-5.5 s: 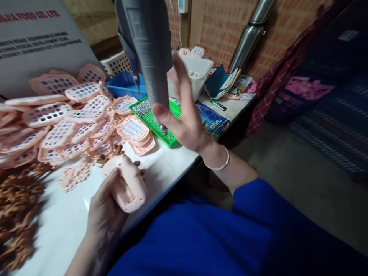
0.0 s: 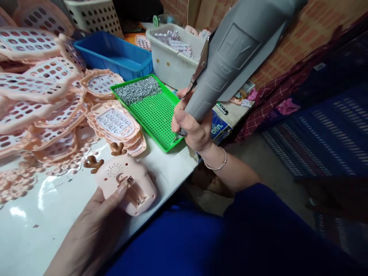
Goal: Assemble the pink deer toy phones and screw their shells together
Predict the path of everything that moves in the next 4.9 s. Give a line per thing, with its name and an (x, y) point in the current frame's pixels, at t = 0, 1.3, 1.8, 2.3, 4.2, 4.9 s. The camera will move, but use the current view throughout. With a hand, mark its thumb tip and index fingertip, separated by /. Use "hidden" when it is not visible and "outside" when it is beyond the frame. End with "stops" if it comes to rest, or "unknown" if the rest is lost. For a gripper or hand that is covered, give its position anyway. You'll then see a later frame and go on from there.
grey electric screwdriver: (227, 61) hidden (222, 53) (223, 63) hidden hidden
pink deer toy phone: (125, 182) (110, 192) (110, 188) (111, 184) hidden hidden
left hand: (137, 180)/(133, 168) (130, 188)/(118, 166) unknown

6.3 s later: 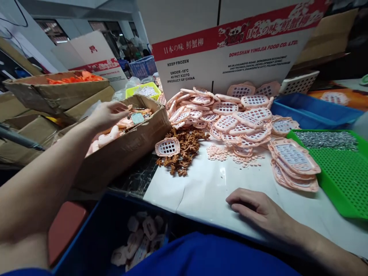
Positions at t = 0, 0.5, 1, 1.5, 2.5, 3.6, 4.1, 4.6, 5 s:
pink phone back shell: hidden hidden hidden hidden (215, 179) (254, 196) (250, 197) stops
green circuit board: (137, 118) hidden hidden hidden (184, 183) (234, 218) (226, 218) (219, 207) (218, 205)
small round speaker: hidden hidden hidden (106, 84) (203, 132) (282, 219) (276, 211) (252, 190) (254, 192)
left hand: (130, 112)/(130, 110) (148, 103)/(148, 107) unknown
right hand: (230, 201)/(227, 207) (232, 200)/(228, 208) (233, 203)/(228, 209) (231, 203)/(228, 209) (227, 165)/(221, 132) (282, 224)/(276, 214) (279, 214)/(264, 204) (253, 187)/(245, 185) (255, 186)/(247, 187)

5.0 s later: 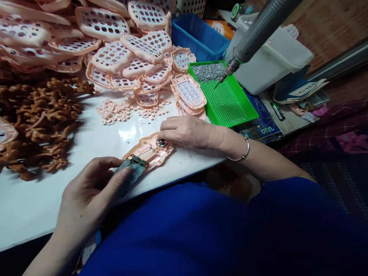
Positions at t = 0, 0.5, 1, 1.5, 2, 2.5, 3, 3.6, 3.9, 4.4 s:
green circuit board: (130, 174) (131, 175) (132, 176) (131, 175) (160, 173) (178, 158) (180, 148) (120, 152) (120, 150) (123, 147)
right hand: (162, 136)/(158, 139) (161, 139)/(163, 142) (162, 140)/(164, 144) (147, 178)/(138, 172) (156, 193)/(156, 153) (179, 166)/(176, 136) (182, 156)/(174, 130) (159, 140)/(152, 135) (164, 141)/(161, 141) (163, 139)/(160, 140)

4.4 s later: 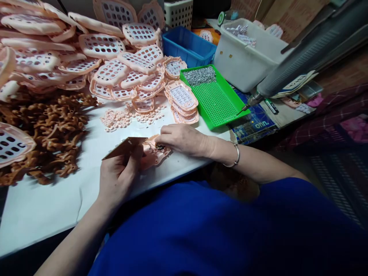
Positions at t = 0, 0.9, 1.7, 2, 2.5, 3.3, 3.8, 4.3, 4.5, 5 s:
pink phone back shell: (151, 154) (151, 154) (151, 154) (158, 155) (163, 154) (160, 151) stops
green circuit board: (124, 148) (127, 150) (134, 148) (156, 133) (173, 137) (178, 139) (183, 140) (180, 133) (179, 133) (184, 144)
left hand: (143, 147)/(146, 157) (145, 150)/(150, 156) (150, 150)/(151, 158) (156, 154)/(150, 143) (169, 150)/(162, 155) (165, 153)/(166, 154) (164, 151)/(164, 152) (163, 151)/(163, 154) (162, 151)/(161, 154) (163, 154)/(162, 149)
right hand: (161, 140)/(158, 142) (160, 142)/(163, 144) (153, 146)/(147, 136) (159, 137)/(162, 140) (172, 144)/(172, 145) (174, 146)/(174, 143) (179, 155)/(177, 134) (183, 141)/(181, 131) (185, 141)/(183, 132) (185, 147)/(181, 147)

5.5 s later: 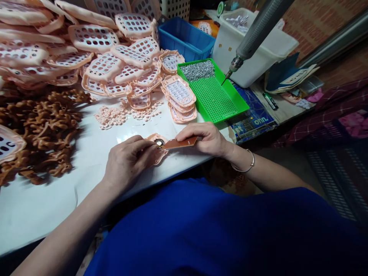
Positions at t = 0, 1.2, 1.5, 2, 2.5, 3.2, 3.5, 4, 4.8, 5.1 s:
green circuit board: (181, 143) (173, 136) (155, 131) (147, 133) (147, 135) (147, 135) (147, 135) (149, 135) (146, 137) (146, 140)
left hand: (155, 146)/(155, 149) (157, 148)/(156, 152) (159, 156)/(158, 156) (151, 157)/(157, 152) (153, 154)/(157, 151) (155, 157)/(156, 152) (156, 157)/(157, 151) (155, 157)/(157, 151) (155, 159)/(159, 150) (152, 165)/(162, 152)
right hand: (182, 143)/(176, 145) (174, 136)/(169, 142) (158, 135)/(159, 126) (150, 135)/(146, 131) (150, 132)/(139, 134) (150, 132)/(134, 133) (150, 132)/(135, 133) (150, 135)/(138, 134) (148, 133)/(137, 132) (147, 135)/(139, 134)

